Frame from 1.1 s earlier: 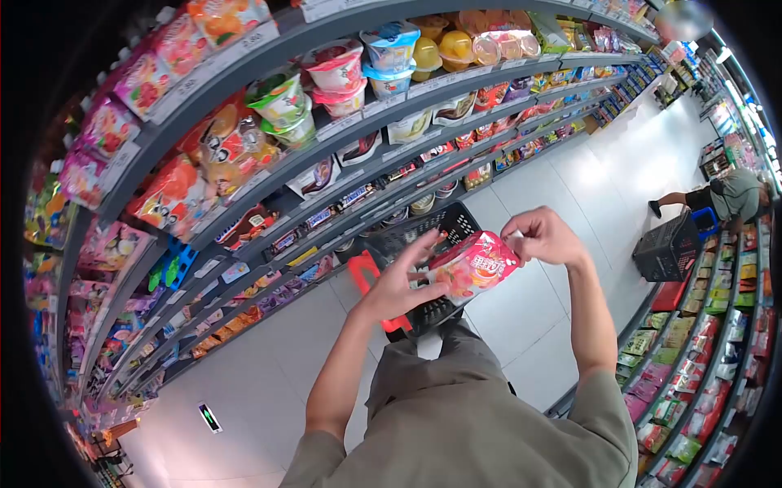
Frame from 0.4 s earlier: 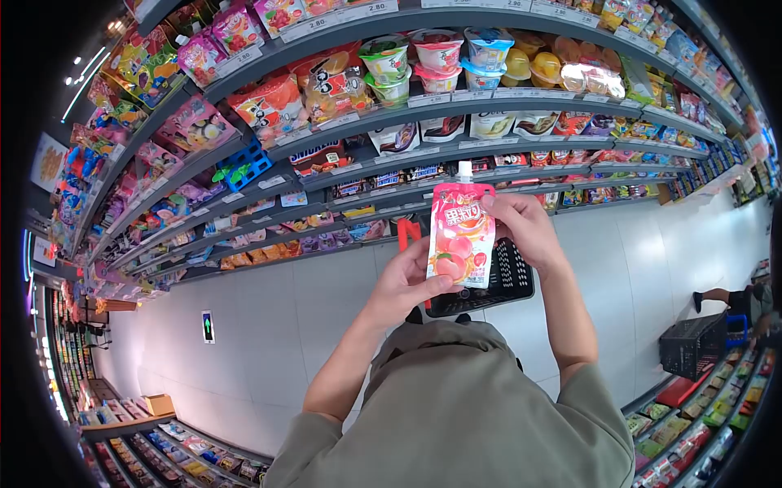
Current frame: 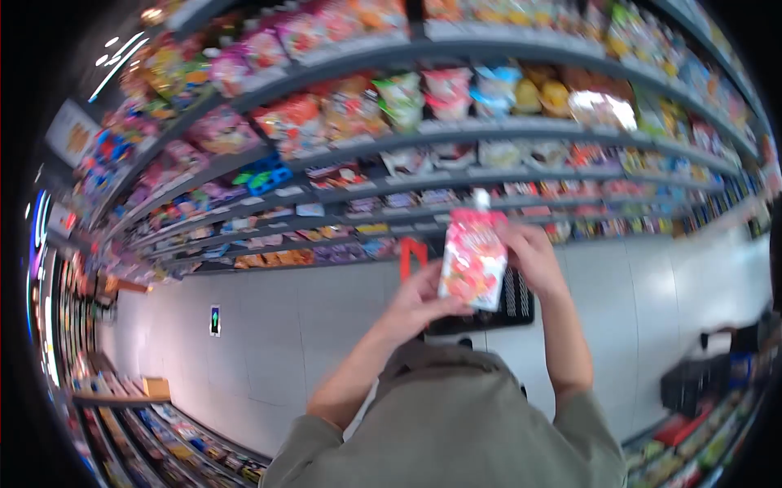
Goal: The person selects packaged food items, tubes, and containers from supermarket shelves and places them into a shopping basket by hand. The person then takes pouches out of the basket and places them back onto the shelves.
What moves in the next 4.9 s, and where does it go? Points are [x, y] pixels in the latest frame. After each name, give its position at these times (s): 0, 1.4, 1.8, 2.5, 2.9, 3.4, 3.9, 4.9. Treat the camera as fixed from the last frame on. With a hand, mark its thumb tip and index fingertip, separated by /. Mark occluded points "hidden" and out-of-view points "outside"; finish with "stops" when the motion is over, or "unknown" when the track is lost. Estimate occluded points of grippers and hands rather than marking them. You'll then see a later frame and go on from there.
pink peach jelly spout pouch: [474, 259] [394, 236] [387, 172] [366, 18] [366, 27] [368, 25] [365, 25] [309, 19]
left hand: [461, 300]/[463, 263] [353, 236]/[365, 220] [315, 165]/[321, 141] [319, 15]/[318, 8] [323, 24]/[317, 15] [325, 16]/[321, 14] [318, 14]/[308, 14] [406, 257]/[396, 245]
right hand: [503, 229]/[492, 242] [376, 225]/[381, 224] [352, 165]/[360, 148] [409, 250]/[410, 241] [412, 246]/[411, 238] [407, 242]/[409, 238] [408, 245]/[410, 240] [501, 310]/[500, 314]

